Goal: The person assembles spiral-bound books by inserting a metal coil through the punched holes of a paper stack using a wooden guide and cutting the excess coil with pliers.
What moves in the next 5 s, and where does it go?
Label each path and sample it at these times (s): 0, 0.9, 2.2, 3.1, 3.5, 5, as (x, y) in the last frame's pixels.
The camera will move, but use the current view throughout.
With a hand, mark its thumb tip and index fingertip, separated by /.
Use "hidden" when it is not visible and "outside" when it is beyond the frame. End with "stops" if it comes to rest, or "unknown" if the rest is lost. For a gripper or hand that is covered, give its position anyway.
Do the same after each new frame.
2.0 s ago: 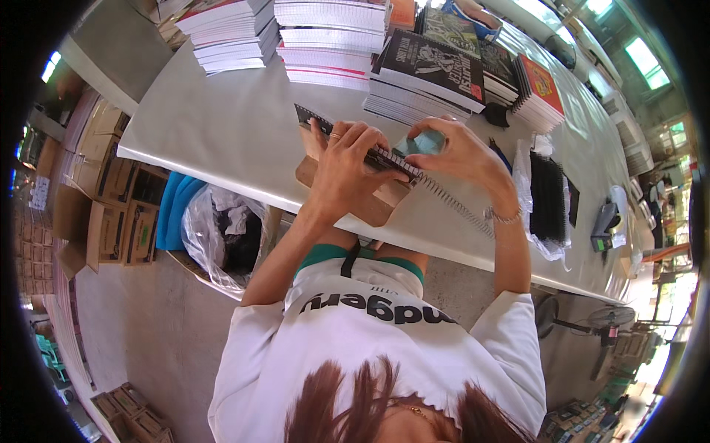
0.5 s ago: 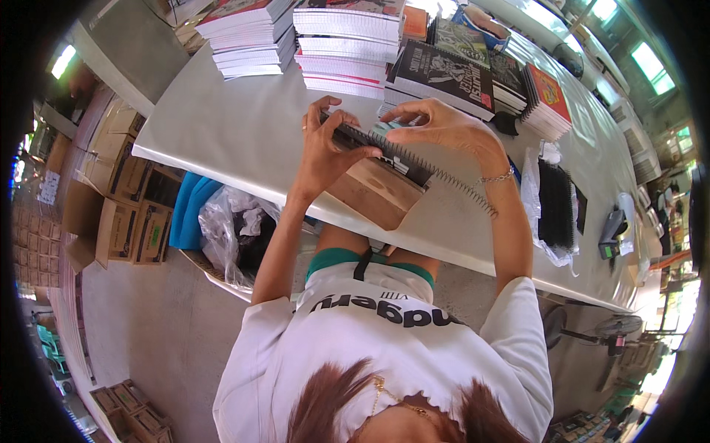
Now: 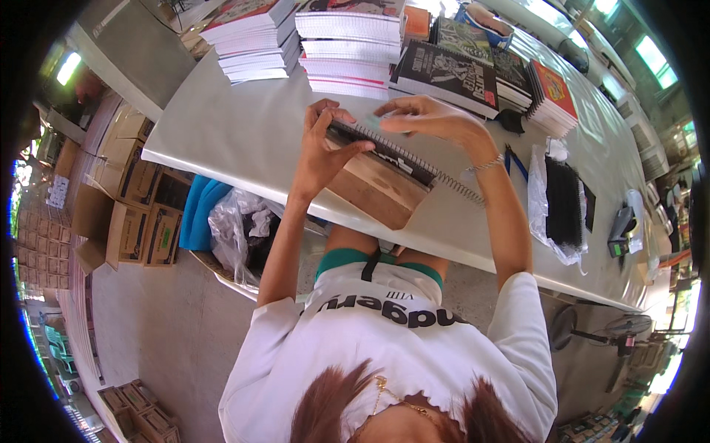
black Jiujitsu notebook: (382, 152) (376, 148) (422, 159) (420, 165) (420, 165) (251, 144)
wooden binding guide: (377, 190) (377, 190) (430, 189) (429, 186) (429, 188) (417, 190)
teal rubber pad: (377, 122) (360, 108) (430, 141) stops
blue-handled pliers: (514, 163) (514, 163) (510, 155) (377, 173) (384, 193) (505, 183)
black spiral coil: (416, 162) (399, 151) (426, 152) (433, 157) (434, 157) hidden
left hand: (372, 148)/(351, 121) (341, 127)/(335, 104) (378, 164)/(367, 154) (364, 179)/(380, 157) (366, 178)/(380, 158) (215, 160)/(214, 161)
right hand: (388, 126)/(377, 118) (353, 109)/(353, 104) (499, 161)/(517, 154) (372, 206)/(381, 176) (379, 200)/(377, 184) (486, 87)/(488, 92)

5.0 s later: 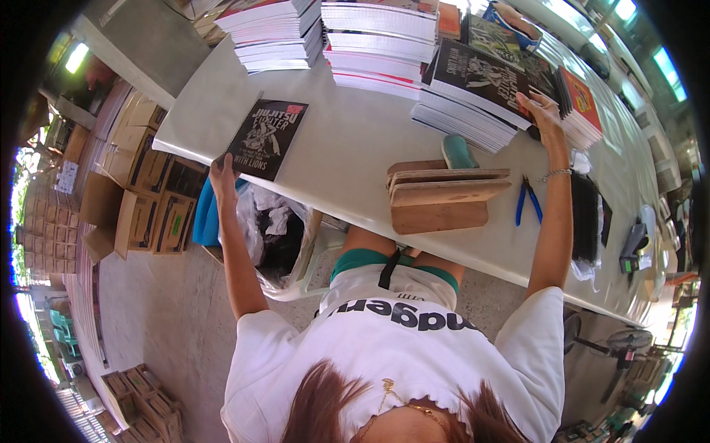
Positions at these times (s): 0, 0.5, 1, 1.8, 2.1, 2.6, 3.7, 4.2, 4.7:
black Jiujitsu notebook: (481, 80) (483, 78) (483, 78) (529, 116) (523, 171) (433, 165) (432, 162) (441, 163) (426, 159)
wooden binding guide: (443, 199) (443, 199) (443, 199) (425, 191) (396, 187) stops
left hand: (227, 155)/(226, 156) (254, 142)/(228, 133) (344, 159)/(326, 135) (381, 173)/(372, 145) (376, 166)/(365, 138) (397, 165)/(375, 120) (368, 111)/(387, 114) (396, 141)/(388, 121) (489, 195)/(478, 167)
right hand: (514, 92)/(516, 97) (517, 90)/(515, 100) (512, 89)/(524, 84) (555, 149)/(558, 133) (550, 199)/(557, 182) (481, 200)/(493, 180) (565, 186)/(573, 179) (585, 171)/(585, 170) (505, 188)/(505, 174)

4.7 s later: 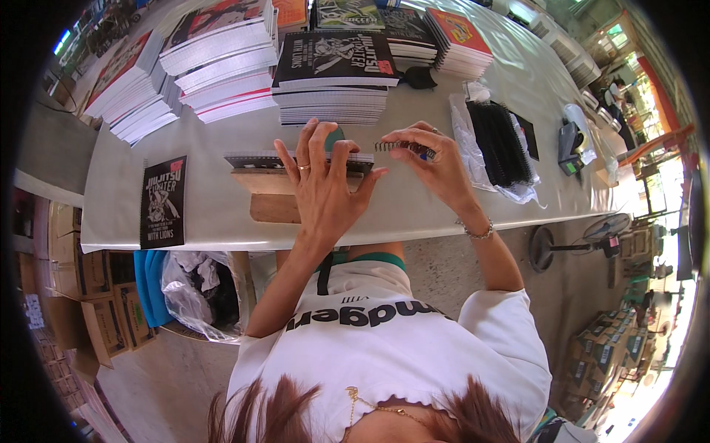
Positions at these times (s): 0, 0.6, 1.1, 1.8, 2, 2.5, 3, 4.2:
teal rubber pad: (333, 136) (333, 136) (333, 136) (363, 146) (374, 137) (390, 168) (358, 161) (340, 131)
black spiral coil: (402, 146) (396, 160) (391, 172) (410, 197) (413, 201) (424, 192) (390, 181) (369, 163)
left hand: (379, 169)/(354, 147) (372, 166)/(355, 156) (364, 179)/(365, 162) (375, 191)/(372, 174) (373, 191)/(369, 174) (353, 179)/(331, 161) (336, 178)/(319, 163) (329, 168)/(292, 119)
right hand: (393, 155)/(388, 141) (389, 164)/(386, 155) (385, 161)/(385, 159) (364, 165)/(352, 137) (390, 142)/(366, 129) (407, 174)/(360, 153) (363, 171)/(339, 147) (334, 151)/(326, 127)

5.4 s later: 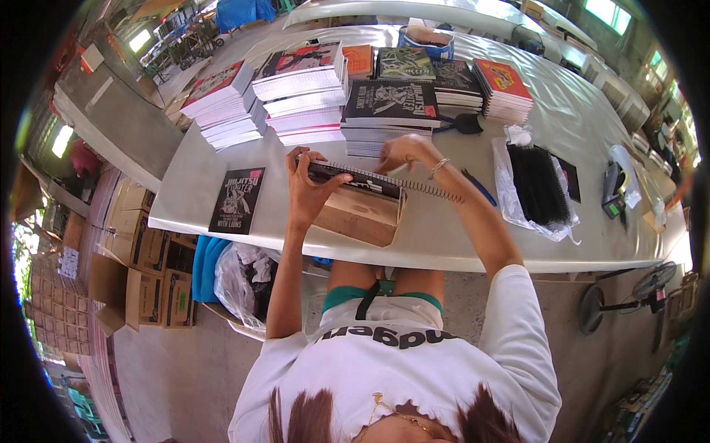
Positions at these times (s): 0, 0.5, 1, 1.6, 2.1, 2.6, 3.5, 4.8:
black Jiujitsu notebook: (355, 179) (344, 186) (346, 180) (345, 181) (347, 182) (347, 181) (347, 182) (323, 171)
teal rubber pad: hidden (343, 150) (346, 155) (354, 161) (360, 165) (336, 150) (324, 147) (334, 201)
black spiral coil: (405, 184) (386, 184) (379, 174) (375, 179) (377, 181) (374, 178) (367, 179) (324, 163)
left hand: (342, 180)/(318, 162) (329, 180)/(309, 159) (324, 175)/(304, 153) (323, 175)/(303, 152) (321, 176)/(302, 153) (316, 173)/(301, 151) (313, 174)/(304, 153) (317, 170)/(311, 153)
right hand: (363, 173)/(372, 167) (344, 156)/(346, 159) (336, 158)/(344, 157) (364, 186)/(360, 174) (358, 177)/(355, 166) (320, 147)/(344, 160) (317, 131)/(331, 152) (358, 206)/(337, 186)

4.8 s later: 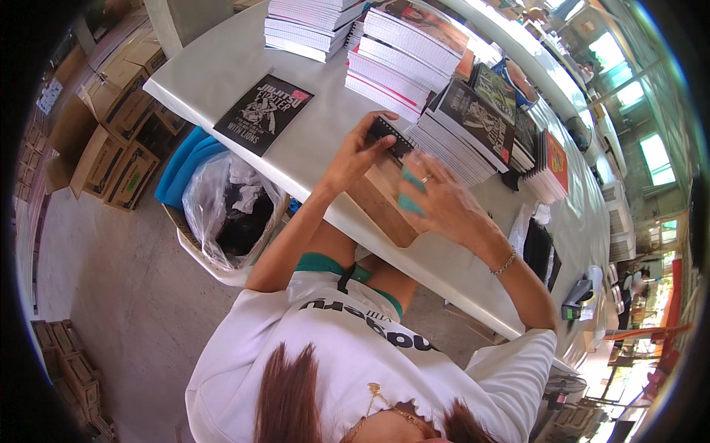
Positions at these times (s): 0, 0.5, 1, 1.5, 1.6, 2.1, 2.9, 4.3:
black Jiujitsu notebook: (396, 144) (416, 170) (416, 170) (415, 168) (419, 171) (419, 171) (434, 194) (437, 199)
teal rubber pad: (412, 190) (429, 153) (425, 142) (412, 128) (418, 140) (439, 167) (462, 197) (462, 197)
blue-handled pliers: (483, 237) (483, 237) (483, 237) (483, 237) (483, 237) (483, 237) (505, 254) (392, 202)
black spiral coil: (403, 137) (430, 175) (432, 173) (428, 170) (432, 172) (431, 165) (444, 189) (445, 192)
left hand: (394, 139)/(394, 118) (396, 147)/(390, 131) (393, 144)/(391, 122) (385, 135)/(386, 113) (389, 137)/(390, 114) (394, 148)/(389, 138) (399, 168)/(396, 159) (388, 172)/(397, 166)
right hand: (411, 200)/(408, 171) (435, 143)/(423, 133) (426, 134)/(414, 129) (408, 130)/(402, 128) (415, 123)/(404, 121) (436, 185)/(435, 171) (504, 251)/(514, 248) (376, 231)/(409, 192)

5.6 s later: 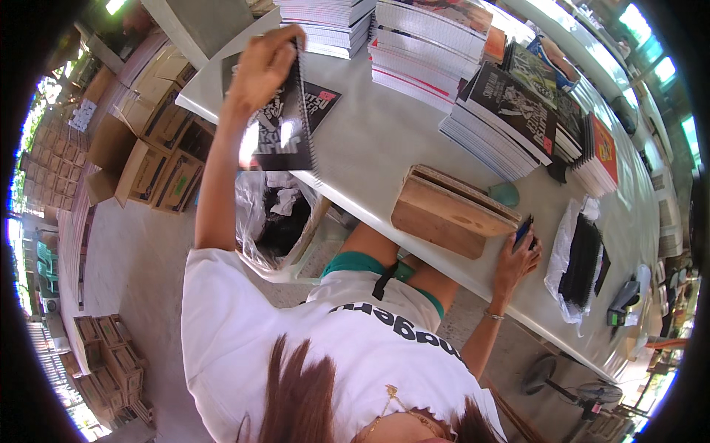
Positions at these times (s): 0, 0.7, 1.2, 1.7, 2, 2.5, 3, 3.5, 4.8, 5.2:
black Jiujitsu notebook: (274, 114) (303, 119) stops
black spiral coil: (304, 111) (327, 133) (320, 131) stops
left hand: (291, 50)/(301, 46) (269, 159)/(279, 132) (265, 150)/(265, 134) (259, 146)/(260, 132) (258, 147)/(258, 135) (254, 146)/(253, 135) (297, 129)/(301, 112) (389, 179)/(394, 167) (386, 180)/(389, 173) (387, 178)/(391, 174)
right hand: (513, 236)/(533, 226) (515, 235)/(533, 226) (515, 234)/(534, 226) (533, 222)/(546, 215) (556, 190)/(562, 181) (553, 131)/(551, 133) (545, 135)/(541, 134) (549, 132)/(545, 139) (547, 136)/(558, 132) (549, 132)/(557, 129)

